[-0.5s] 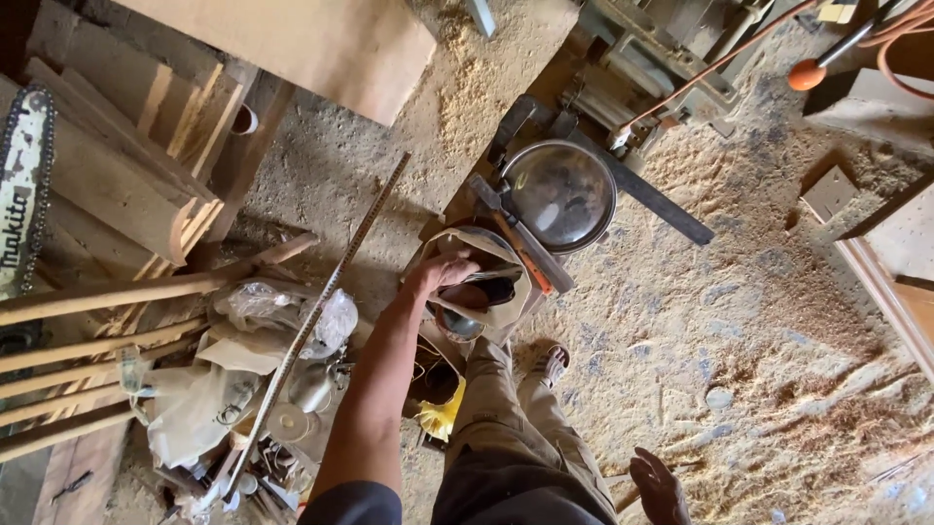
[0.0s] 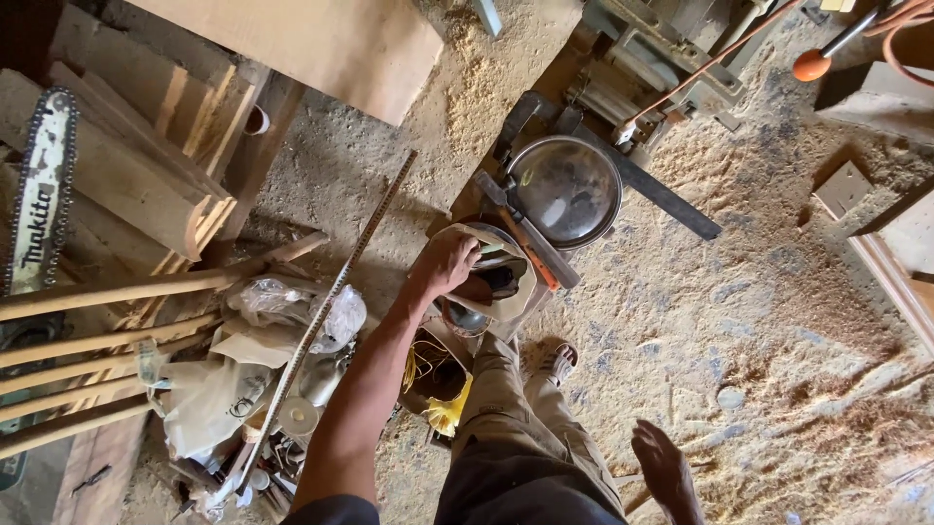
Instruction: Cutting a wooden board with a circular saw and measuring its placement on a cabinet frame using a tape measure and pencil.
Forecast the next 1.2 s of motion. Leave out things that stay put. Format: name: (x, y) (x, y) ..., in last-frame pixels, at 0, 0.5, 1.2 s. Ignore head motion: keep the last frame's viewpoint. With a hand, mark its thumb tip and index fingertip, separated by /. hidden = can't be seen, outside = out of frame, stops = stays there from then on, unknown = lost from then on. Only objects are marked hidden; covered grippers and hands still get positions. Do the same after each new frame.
pencil with a light green end: (483, 251) (595, 383) (652, 450)
left hand: (478, 253)/(471, 249) (579, 390)/(583, 385) (502, 288)/(493, 275)
right hand: (635, 439)/(635, 420) (586, 386)/(567, 361) (654, 440)/(638, 429)

